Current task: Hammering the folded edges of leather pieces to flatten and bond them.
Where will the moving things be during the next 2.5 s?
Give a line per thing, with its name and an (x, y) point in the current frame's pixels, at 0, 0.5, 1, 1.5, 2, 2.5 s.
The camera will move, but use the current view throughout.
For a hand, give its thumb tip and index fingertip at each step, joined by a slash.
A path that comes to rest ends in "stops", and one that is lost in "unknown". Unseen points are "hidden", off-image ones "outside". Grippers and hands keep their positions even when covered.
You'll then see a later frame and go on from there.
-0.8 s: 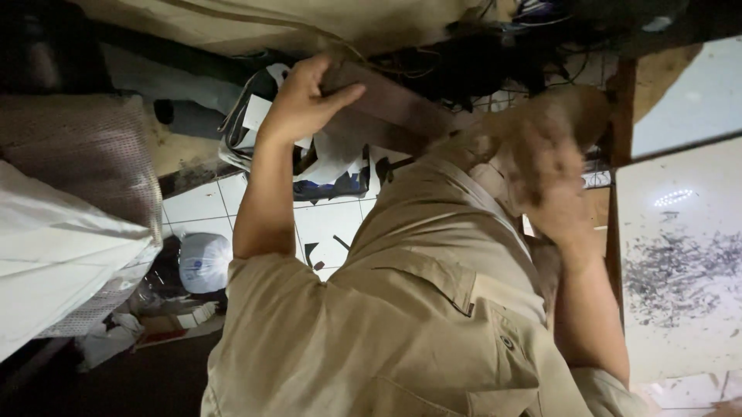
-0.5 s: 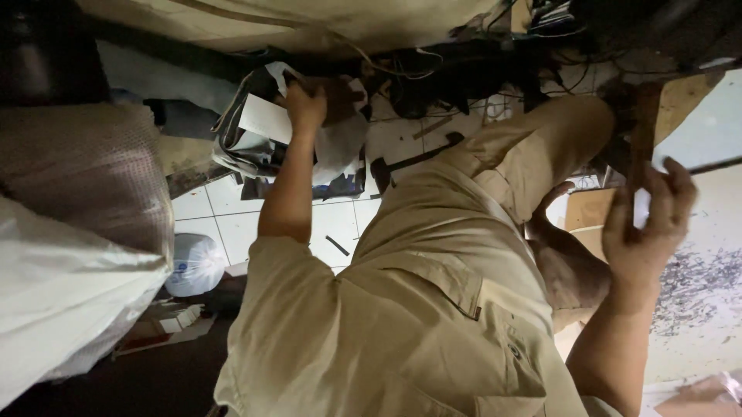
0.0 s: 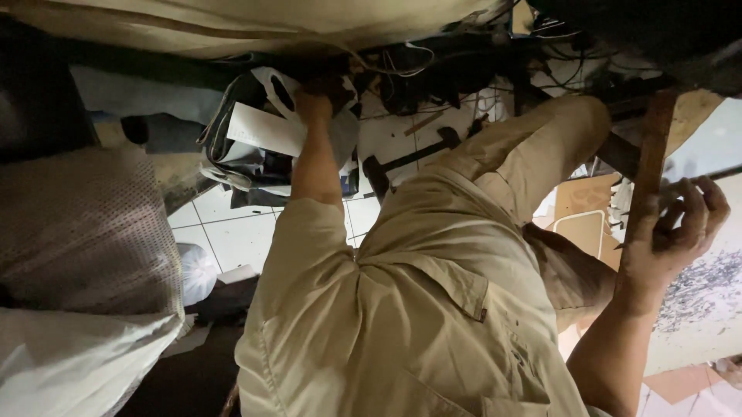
left hand: (318, 97)/(307, 92) (305, 79)/(294, 70) (352, 104)/(347, 92) (342, 91)/(339, 83) (339, 117)/(334, 109) (608, 198)/(585, 194)
right hand: (661, 200)/(676, 181) (648, 195)/(668, 182) (661, 209)/(676, 198) (669, 215)/(684, 200) (673, 223)/(689, 208) (701, 240)/(740, 223)

